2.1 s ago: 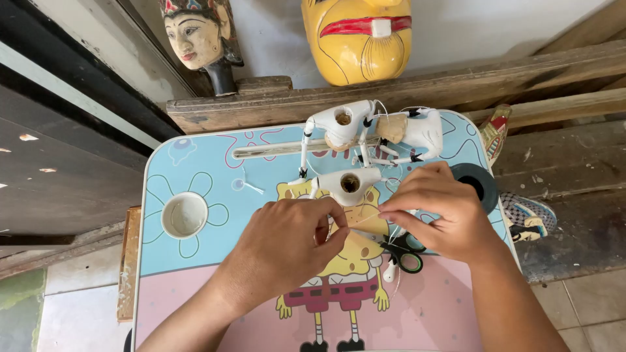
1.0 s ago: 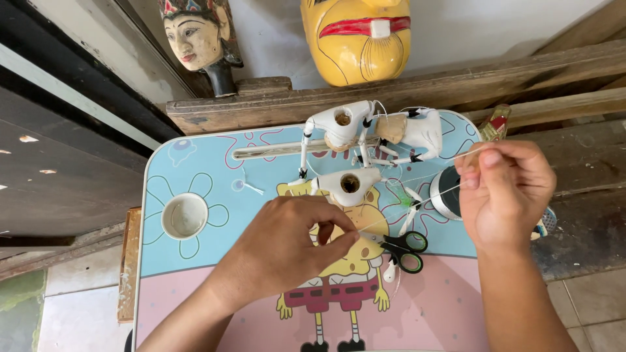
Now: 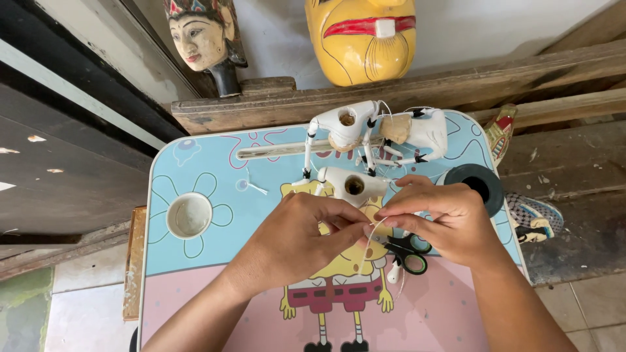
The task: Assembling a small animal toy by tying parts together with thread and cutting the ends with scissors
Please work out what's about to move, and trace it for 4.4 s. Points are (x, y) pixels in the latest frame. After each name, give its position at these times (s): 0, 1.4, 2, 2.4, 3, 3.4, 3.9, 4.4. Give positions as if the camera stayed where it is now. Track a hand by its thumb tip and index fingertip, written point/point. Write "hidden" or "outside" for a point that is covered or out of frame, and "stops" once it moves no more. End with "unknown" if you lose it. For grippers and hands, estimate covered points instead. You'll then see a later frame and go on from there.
length of white thread: (375, 227) (369, 213) (376, 199) (379, 195) (361, 194) (379, 195) (389, 187) (396, 182)
left hand: (364, 227)/(375, 237) (366, 216)/(368, 228) (372, 237)/(377, 214) (391, 223)/(390, 193) (369, 200)/(382, 189) (364, 196)/(376, 189) (357, 191)/(354, 186) (352, 197)/(356, 192)
right hand: (390, 223)/(386, 213) (390, 223)/(383, 210) (397, 206)/(392, 202) (399, 204)/(393, 200) (384, 219)/(376, 211) (387, 218)/(379, 219) (406, 196)/(403, 186) (413, 187)/(413, 180)

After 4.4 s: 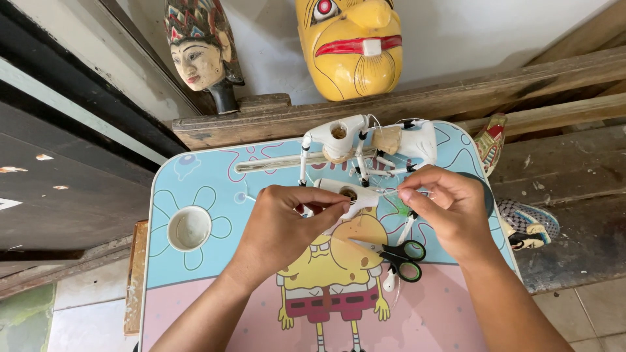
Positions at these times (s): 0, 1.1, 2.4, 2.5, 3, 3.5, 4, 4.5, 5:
length of white thread: (385, 191) (363, 202) (319, 212) (319, 212) (321, 213) (322, 213) (312, 210) (319, 212) (321, 214)
left hand: (344, 207)/(347, 201) (360, 208)/(359, 194) (305, 230)/(306, 215) (303, 229)/(303, 217) (303, 221)/(308, 218) (312, 225)/(311, 224) (311, 229)/(314, 216) (311, 224)/(314, 206) (309, 228)/(315, 212)
right hand: (403, 196)/(403, 189) (373, 206)/(367, 207) (370, 200)/(367, 199) (369, 202)/(366, 203) (372, 199)/(367, 202) stops

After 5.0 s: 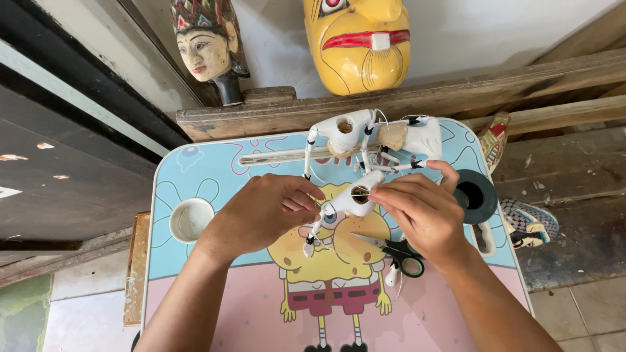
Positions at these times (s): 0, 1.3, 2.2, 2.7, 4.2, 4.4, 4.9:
left hand: (314, 222)/(320, 206) (310, 218)/(317, 208) (318, 211)/(316, 212) (317, 208)/(317, 218) (319, 210)/(316, 222) (315, 206)/(312, 226) (312, 210)/(314, 221)
right hand: (379, 192)/(373, 195) (378, 191)/(374, 194) (379, 192)/(372, 196) (357, 217)/(350, 217) (338, 223)/(331, 224) (336, 222)/(329, 224) (334, 222)/(325, 222)

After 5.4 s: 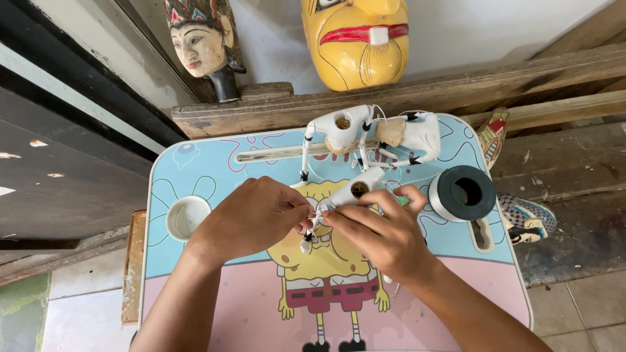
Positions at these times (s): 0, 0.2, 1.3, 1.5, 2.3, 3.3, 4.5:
length of white thread: (315, 215) (315, 215) (314, 209) (320, 208) (321, 203) (326, 208) (269, 187)
left hand: (306, 210)/(309, 223) (303, 210)/(311, 220) (295, 218)/(298, 227) (301, 218)/(304, 221) (306, 211)/(307, 215) (309, 218)/(311, 220) (249, 189)/(257, 192)
right hand: (334, 218)/(326, 218) (333, 218)/(326, 217) (367, 196)/(362, 193) (364, 195)/(361, 193) (364, 184)/(361, 180) (375, 190)/(373, 203) (370, 185)/(372, 196)

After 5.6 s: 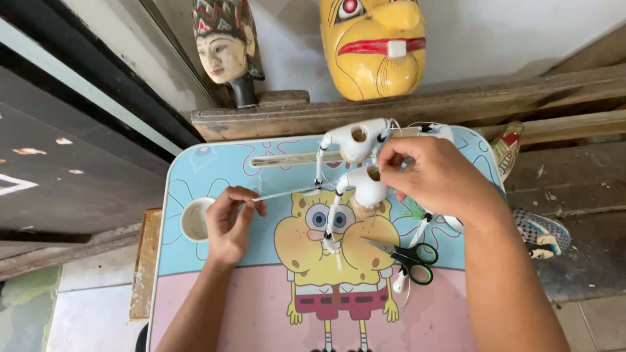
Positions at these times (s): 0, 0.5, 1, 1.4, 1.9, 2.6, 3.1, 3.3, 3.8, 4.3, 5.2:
white puppet torso with one jointed arm: (369, 182) (365, 186) (357, 189) (362, 190) (359, 191) (366, 223) (368, 195) (374, 199) (373, 194) (365, 184) (362, 186)
length of white thread: (284, 194) (282, 197) (285, 198) (292, 199) (295, 204) (308, 229) (310, 211) (312, 209) (314, 209) (312, 202) (311, 208)
thin yellowish threading needle: hidden (378, 176) (373, 175) (379, 183) (400, 192) (399, 196) (393, 166) (400, 167) (400, 166) (388, 166) (378, 157)
left hand: (252, 201)/(259, 206) (251, 201)/(257, 207) (255, 202)/(260, 209) (263, 203)/(268, 210) (272, 208)/(274, 206) (286, 218)/(289, 220) (285, 214)/(287, 217) (289, 216)/(289, 218) stops
right hand: (379, 173)/(382, 179) (378, 172)/(383, 182) (390, 178)/(388, 185) (402, 180)/(405, 191) (398, 192)/(411, 214) (404, 188)/(397, 200) (406, 153)/(404, 164) (410, 152)/(403, 165) (406, 155)/(401, 168) (398, 156)/(386, 165) (386, 153)/(379, 163)

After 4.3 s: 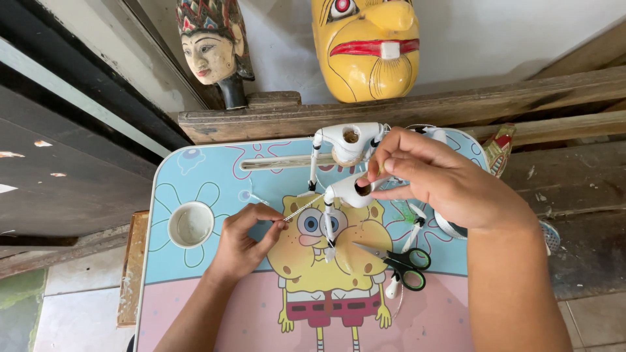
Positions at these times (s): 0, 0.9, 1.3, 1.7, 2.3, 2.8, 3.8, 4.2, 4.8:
length of white thread: (303, 207) (302, 213) (305, 216) (316, 238) (337, 206) (350, 185) stops
thin yellowish threading needle: (380, 173) (370, 164) hidden hidden hidden hidden (397, 151) (354, 162) hidden
left hand: (282, 223)/(282, 223) (281, 221)/(280, 223) (279, 220)/(280, 223) (282, 221)/(287, 213) (350, 196)/(333, 174) (350, 197)/(348, 191) stops
right hand: (390, 163)/(378, 172) (378, 160)/(371, 171) (374, 170)/(366, 173) (359, 171)/(352, 176) (354, 167)/(348, 175) (369, 159)/(365, 163) (421, 158)/(410, 158) (378, 163)/(366, 162) (357, 195)/(348, 184)

